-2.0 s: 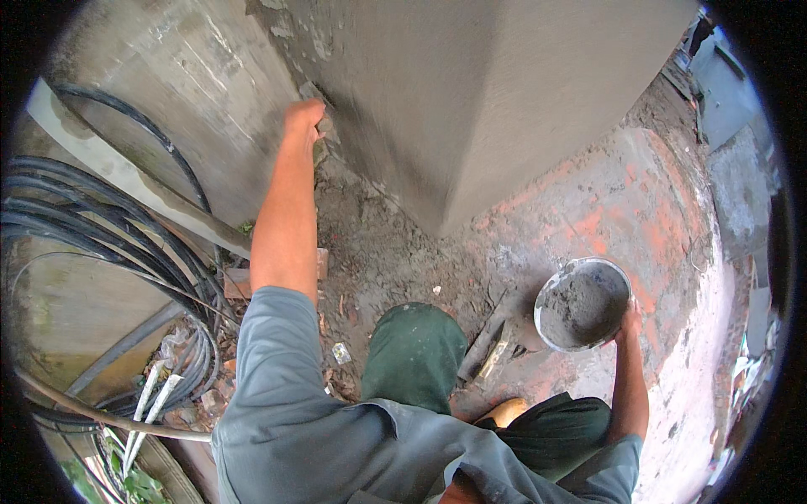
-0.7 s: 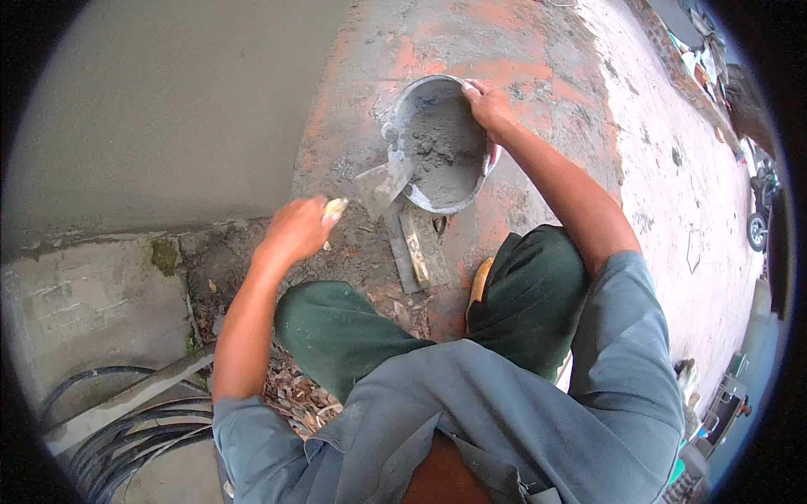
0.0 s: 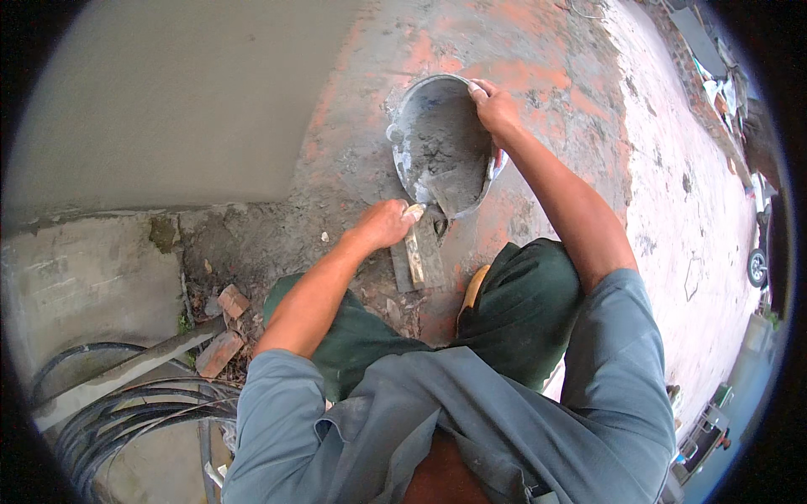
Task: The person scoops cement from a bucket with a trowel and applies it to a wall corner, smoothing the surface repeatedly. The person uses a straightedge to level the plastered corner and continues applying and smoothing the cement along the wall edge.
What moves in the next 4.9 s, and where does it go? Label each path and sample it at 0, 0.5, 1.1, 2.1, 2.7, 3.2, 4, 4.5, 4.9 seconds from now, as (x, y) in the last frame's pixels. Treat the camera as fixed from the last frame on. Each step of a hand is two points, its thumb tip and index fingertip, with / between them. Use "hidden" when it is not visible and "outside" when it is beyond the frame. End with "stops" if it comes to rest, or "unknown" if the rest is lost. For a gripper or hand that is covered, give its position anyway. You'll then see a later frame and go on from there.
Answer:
pointed trowel with wooden handle: (431, 202) (424, 167) (263, 244) (133, 240) (108, 224) (63, 230) (48, 262) (118, 232) (68, 237)
gray bucket of cement: (444, 146) (463, 139) (479, 133) (487, 131) (485, 131) stops
left hand: (416, 215)/(401, 217) (407, 186)/(400, 193) (257, 276)/(264, 277) (152, 244)/(158, 246) (123, 222)/(128, 226) (70, 224)/(73, 221) (60, 260)/(63, 256) (133, 224)/(134, 229) (82, 219)/(82, 225)
right hand: (472, 86)/(472, 80) (513, 91)/(501, 90) (528, 98)/(520, 95) (536, 96)/(531, 95) (534, 98)/(528, 98) stops

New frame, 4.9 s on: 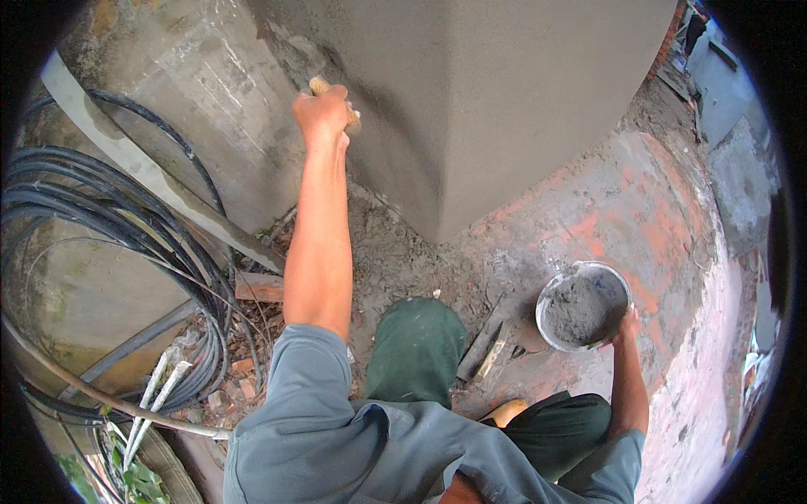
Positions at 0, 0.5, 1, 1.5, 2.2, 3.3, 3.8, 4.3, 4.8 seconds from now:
pointed trowel with wooden handle: (315, 79) (343, 155) (359, 87) (345, 161) (318, 129) (540, 316) (556, 317) (520, 279) (382, 268)
gray bucket of cement: (584, 306) (584, 307) (584, 306) (585, 307) (575, 307) (566, 299) (567, 301) (576, 305) (585, 309)
left hand: (343, 88)/(335, 91) (364, 173)/(355, 171) (394, 109)/(374, 104) (363, 172)/(356, 172) (332, 150)/(326, 136) (527, 326)/(514, 319) (543, 320)/(523, 326) (493, 282)/(481, 289) (373, 288)/(374, 299)
right hand: (631, 305)/(626, 302) (632, 305)/(629, 301) (631, 305)/(627, 301) (632, 303)/(626, 299) (623, 298)/(623, 295) (606, 276)/(606, 266) (615, 282)/(610, 277) (624, 290)/(618, 285) (633, 297)/(625, 294)

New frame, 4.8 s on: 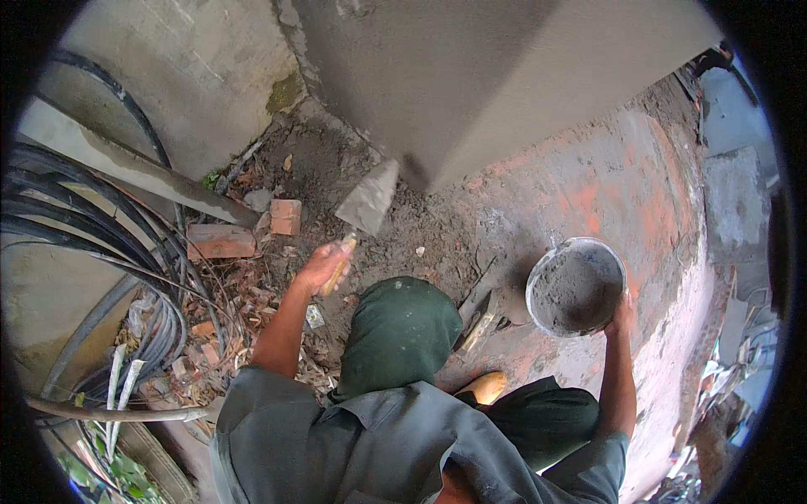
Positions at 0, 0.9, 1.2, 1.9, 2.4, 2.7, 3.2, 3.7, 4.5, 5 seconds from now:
pointed trowel with wooden handle: (359, 220) (350, 145) (339, 120) (327, 107) (369, 166) (362, 131) (340, 83) (381, 191) (366, 140) (383, 194)
left hand: (348, 245)/(349, 257) (367, 159)/(361, 161) (359, 136)/(350, 136) (354, 133)/(348, 131) (387, 176)/(381, 178) (386, 152)/(373, 151) (375, 115)/(366, 111) (398, 206)/(392, 207) (394, 169)/(389, 169) (397, 207)/(393, 210)

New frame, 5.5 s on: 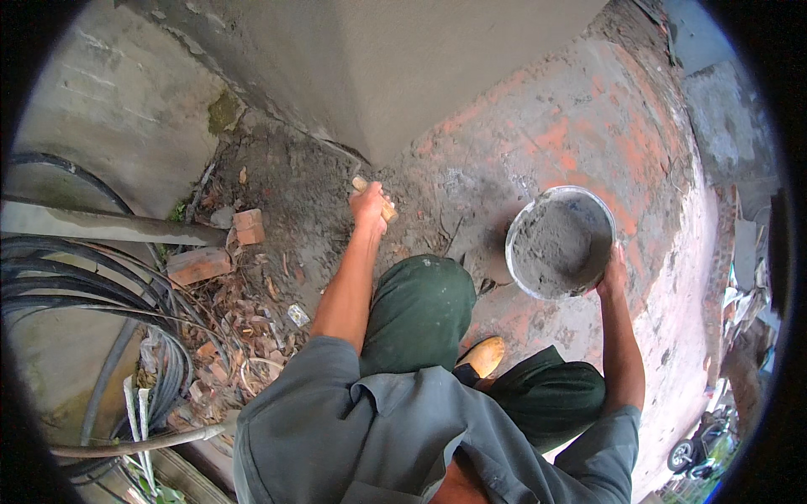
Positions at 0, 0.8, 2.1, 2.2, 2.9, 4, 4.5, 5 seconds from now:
pointed trowel with wooden handle: (356, 173) (301, 174) (281, 140) (280, 139) (216, 80) (511, 221) (511, 231) (511, 232)
gray bucket of cement: (561, 243) (564, 241) (561, 247) (562, 246) (553, 240) (527, 224) (527, 226) (527, 233)
left hand: (378, 183)/(375, 187) (321, 183)/(320, 191) (286, 144)/(288, 152) (286, 141)/(288, 148) (239, 85)/(242, 92) (481, 233)/(482, 213) (489, 238)/(493, 226) (492, 234)/(492, 220)
right hand: (617, 244)/(609, 235) (617, 239)/(611, 232) (617, 242)/(609, 233) (616, 242)/(609, 232) (601, 231)/(603, 224) (580, 204)/(580, 196) (580, 207)/(578, 196) (581, 213)/(579, 202)

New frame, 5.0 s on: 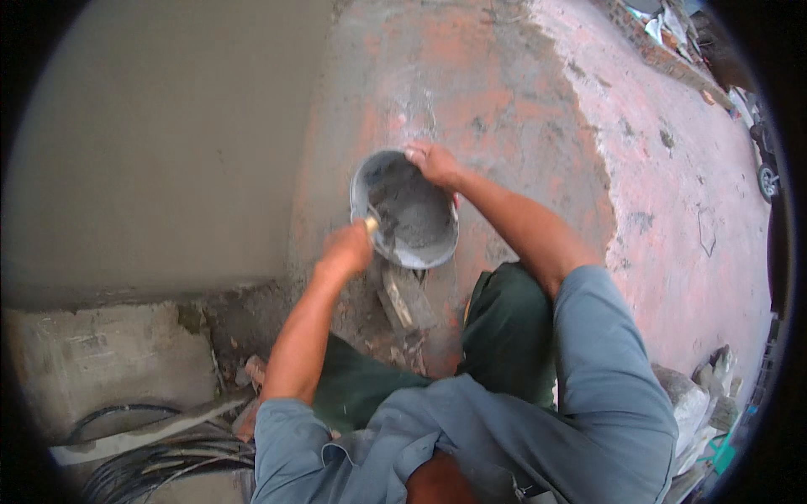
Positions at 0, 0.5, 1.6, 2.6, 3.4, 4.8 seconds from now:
pointed trowel with wooden handle: (380, 227) (406, 243) (396, 249) (384, 230) (273, 325) (131, 349)
gray bucket of cement: (405, 209) (401, 201) (391, 204) (423, 191) (438, 190) (438, 190)
left hand: (365, 245)/(359, 235) (410, 259)/(395, 260) (374, 274)/(372, 263) (358, 274)/(355, 265) (276, 366)/(267, 353) (147, 358)/(153, 366)
right hand: (408, 156)/(404, 149) (414, 146)/(409, 142) (407, 146)/(404, 140) (472, 131)/(465, 133) (524, 151)/(531, 167) (516, 206)/(537, 212)

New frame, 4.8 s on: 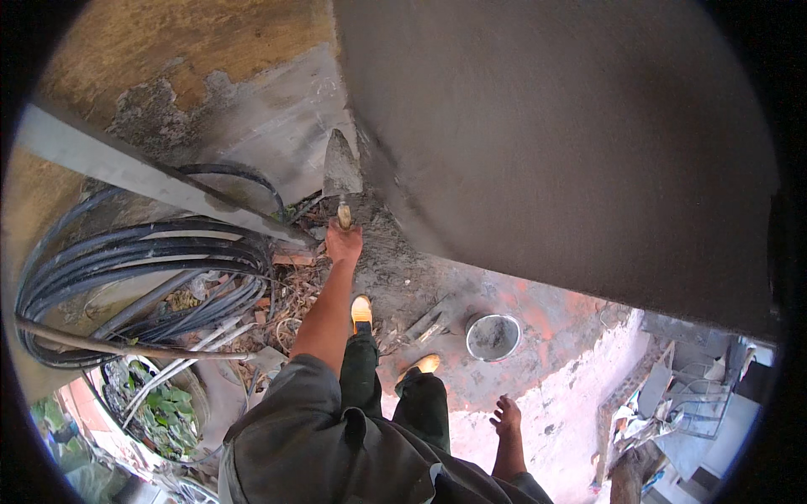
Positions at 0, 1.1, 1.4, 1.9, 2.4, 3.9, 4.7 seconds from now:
pointed trowel with wooden handle: (342, 186) (359, 133) (354, 98) (358, 26) outside (422, 102) (379, 165)
left hand: (354, 221)/(342, 218) (372, 167)/(358, 161) (367, 143)/(354, 137) (369, 58)/(360, 65) outside (461, 148)/(442, 140) (409, 209)/(399, 208)
right hand: (505, 396)/(502, 396) (497, 394)/(493, 392) (508, 391)/(502, 389) (510, 396)/(504, 394) (503, 385)/(496, 385) (482, 405)/(478, 403) (488, 402)/(484, 400)

